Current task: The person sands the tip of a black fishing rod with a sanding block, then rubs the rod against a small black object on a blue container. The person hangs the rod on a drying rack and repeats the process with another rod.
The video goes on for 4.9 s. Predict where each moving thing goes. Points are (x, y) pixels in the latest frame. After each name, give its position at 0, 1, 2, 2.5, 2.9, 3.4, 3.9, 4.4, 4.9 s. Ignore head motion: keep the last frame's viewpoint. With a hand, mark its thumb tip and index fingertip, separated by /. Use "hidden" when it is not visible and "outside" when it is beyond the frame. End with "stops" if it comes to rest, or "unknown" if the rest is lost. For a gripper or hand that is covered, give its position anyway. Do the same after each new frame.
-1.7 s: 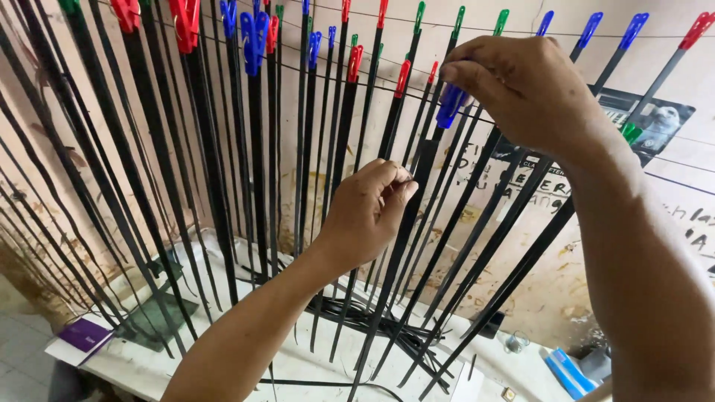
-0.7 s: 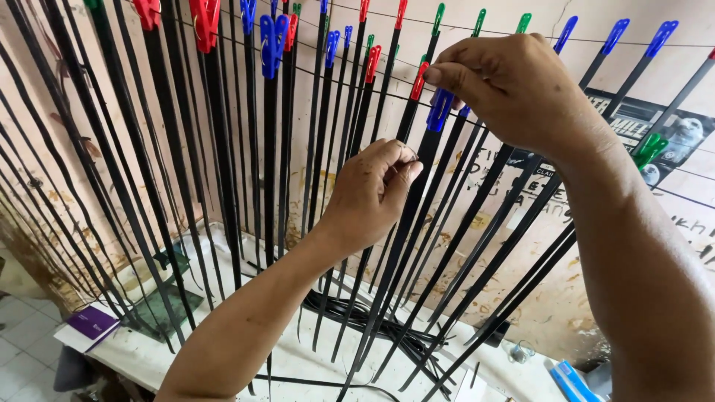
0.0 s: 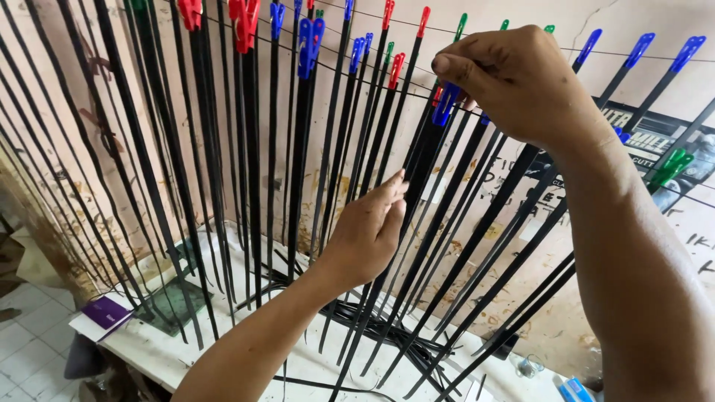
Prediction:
blue clothespin: (446, 103) (392, 88) (394, 102) hidden hidden hidden hidden hidden hidden
long flat black strip: (379, 279) (352, 253) (362, 252) (362, 252) (362, 252) (362, 252) (362, 252) hidden hidden
long flat black strip: (363, 391) (363, 391) (363, 391) (363, 391) (363, 391) (363, 391) (363, 391) (397, 400) outside
left hand: (402, 204)/(402, 172) (369, 228)/(358, 189) (356, 284)/(365, 266) (398, 383)/(406, 376) (401, 401)/(431, 386) outside outside outside outside
right hand: (437, 61)/(436, 64) (375, 46)/(381, 55) (417, 252)/(427, 263) outside outside outside outside outside outside

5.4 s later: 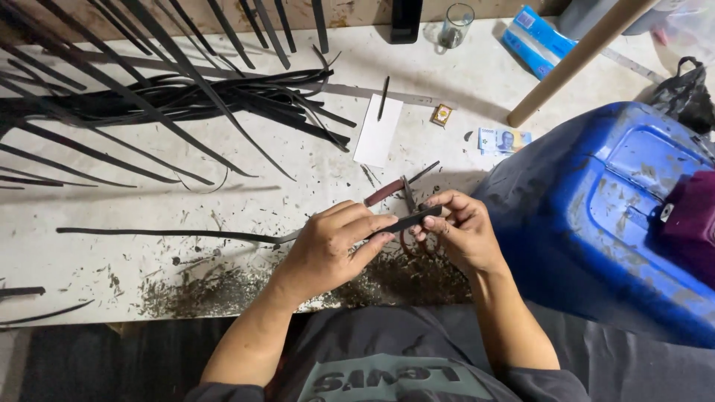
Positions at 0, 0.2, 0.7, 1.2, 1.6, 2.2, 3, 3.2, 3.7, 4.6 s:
long flat black strip: (266, 239) (271, 239) (272, 239) (268, 245) (266, 249) (259, 276) (261, 291) (262, 288) (269, 288) (289, 255)
left hand: (389, 236)/(398, 224) (389, 235)/(397, 218) (383, 236)/(390, 216) (374, 245)/(380, 225) (373, 242)/(378, 221) (371, 223)/(377, 216) (378, 228)/(392, 228) (379, 228)/(393, 204) (388, 227)/(399, 202) (392, 213)/(383, 203)
right hand: (421, 221)/(425, 206) (428, 218)/(426, 202) (434, 217)/(428, 199) (427, 212)/(421, 206) (427, 213)/(426, 196) (423, 204)/(420, 197) (420, 190)/(419, 188) (420, 189)/(419, 183) (424, 189)/(426, 174) (441, 198)/(439, 185)

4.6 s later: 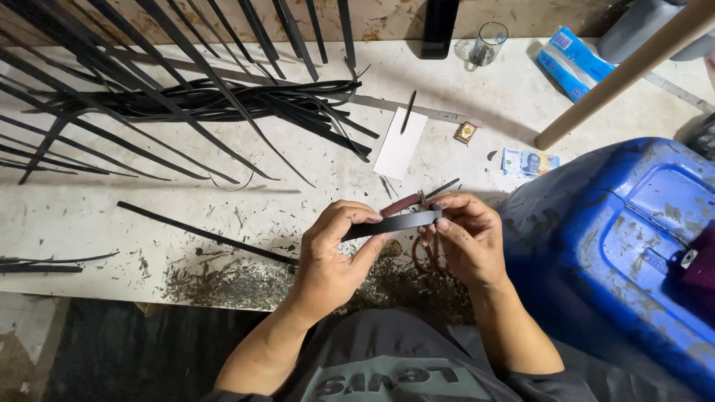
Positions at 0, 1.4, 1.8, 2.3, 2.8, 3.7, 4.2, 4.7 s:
long flat black strip: (288, 261) (296, 264) (298, 264) (300, 267) (300, 267) (305, 252) (310, 245) (373, 233)
left hand: (387, 231)/(379, 221) (399, 240)/(402, 225) (399, 238)/(402, 226) (400, 241)/(402, 229) (405, 243)/(414, 225) (400, 236)/(407, 230) (396, 234)/(400, 226) (396, 228)/(399, 218)
right hand: (442, 220)/(441, 206) (440, 209)/(442, 196) (440, 206)/(442, 190) (438, 206)/(441, 190) (446, 206)/(447, 186) (441, 207)/(439, 200) (447, 203)/(441, 200) (452, 193)/(440, 192)

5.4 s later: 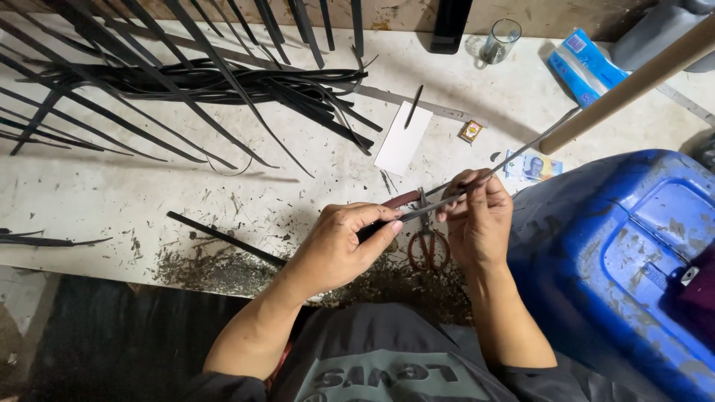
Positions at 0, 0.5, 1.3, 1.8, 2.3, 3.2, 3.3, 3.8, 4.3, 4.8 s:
long flat black strip: (380, 226) (400, 219) (418, 203) (436, 192) (420, 193) (424, 179) (426, 179) (394, 228) (412, 233) (398, 255)
left hand: (393, 225)/(402, 220) (394, 230)/(404, 218) (397, 222)/(409, 214) (385, 225)/(398, 209) (398, 210)/(414, 225) (394, 228)/(394, 214) (396, 225)/(399, 214) (413, 193)/(415, 162) (417, 250)/(420, 214) (392, 267)/(394, 250)
right hand: (477, 179)/(464, 190) (504, 168)/(487, 173) (445, 184)/(431, 194) (476, 162)/(460, 173) (439, 182)/(432, 187) (446, 169)/(438, 176) (444, 174)/(431, 178) (424, 240)/(404, 240) (427, 259)/(423, 240) (413, 265)/(410, 253)

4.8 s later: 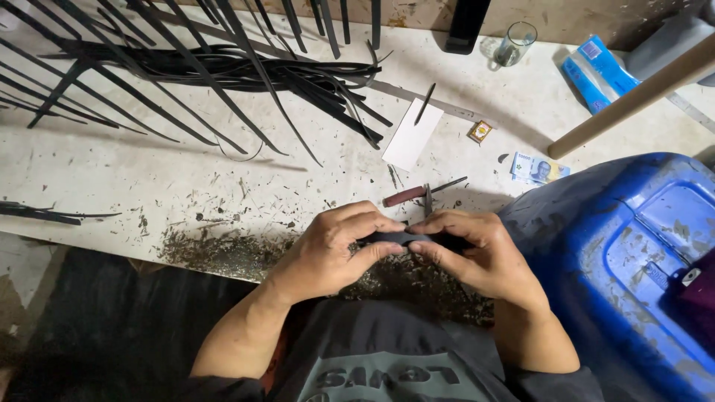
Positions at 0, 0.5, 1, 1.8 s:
long flat black strip: (402, 238) (391, 236) (392, 241) (423, 246)
left hand: (395, 249)/(398, 233) (356, 248)/(362, 237) (370, 255)/(376, 238) (408, 261)/(417, 243)
right hand: (416, 247)/(414, 236) (436, 248)/(435, 238) (419, 247)/(421, 240) (451, 250)/(457, 243)

